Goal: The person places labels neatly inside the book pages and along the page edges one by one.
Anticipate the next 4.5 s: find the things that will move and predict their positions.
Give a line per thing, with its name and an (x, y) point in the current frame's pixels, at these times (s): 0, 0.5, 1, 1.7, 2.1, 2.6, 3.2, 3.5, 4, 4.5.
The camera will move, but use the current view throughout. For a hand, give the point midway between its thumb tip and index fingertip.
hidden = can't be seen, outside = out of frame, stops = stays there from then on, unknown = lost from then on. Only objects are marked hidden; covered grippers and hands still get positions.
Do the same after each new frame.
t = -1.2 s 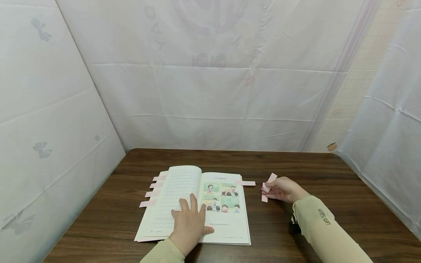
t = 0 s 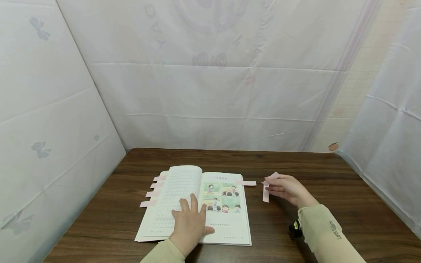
pink paper label: (272, 178) (273, 180) (273, 181) (268, 186) (268, 184) (271, 189) (270, 192) (267, 191) (262, 190) (256, 190)
right hand: (261, 181) (262, 183) (262, 184) (264, 189) (267, 186) (263, 182) (257, 187) (255, 187) (249, 185) (243, 186)

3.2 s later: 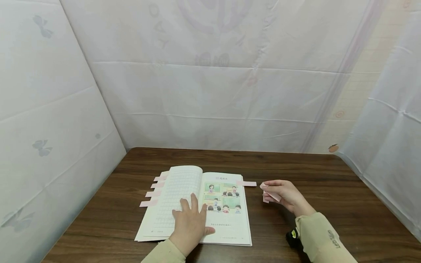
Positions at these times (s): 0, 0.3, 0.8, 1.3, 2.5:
pink paper label: (270, 192) (267, 191) (263, 190) (256, 190) hidden
right hand: (257, 187) (255, 187) (250, 185) (244, 186) unknown

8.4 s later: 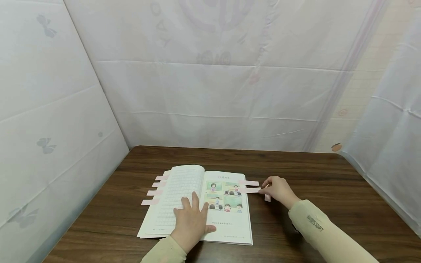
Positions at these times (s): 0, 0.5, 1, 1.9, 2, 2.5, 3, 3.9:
right hand: (256, 191) (259, 195) (260, 199) (262, 198) (262, 197) (263, 196) (265, 198) (264, 191)

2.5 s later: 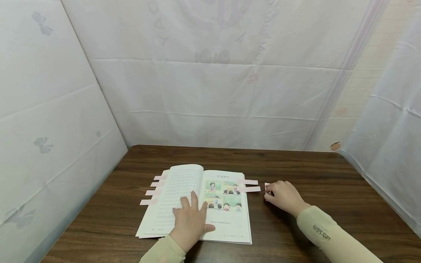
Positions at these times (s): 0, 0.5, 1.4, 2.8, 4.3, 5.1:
right hand: (262, 195) (264, 197) (263, 190) stops

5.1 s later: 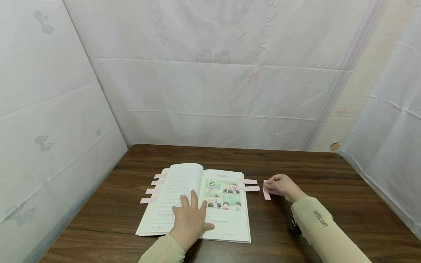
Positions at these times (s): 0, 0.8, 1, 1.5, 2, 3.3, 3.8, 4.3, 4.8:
pink label pad: (266, 191) (265, 190) (265, 192) (264, 192) (275, 196) stops

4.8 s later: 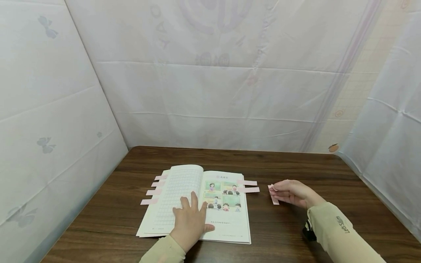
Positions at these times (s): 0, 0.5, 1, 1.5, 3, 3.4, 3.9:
pink paper label: (272, 188) (275, 183) (267, 184) (262, 193) (255, 187) (252, 188) hidden
right hand: (267, 188) (264, 190) (259, 184) (255, 185) (247, 184) (246, 188) unknown

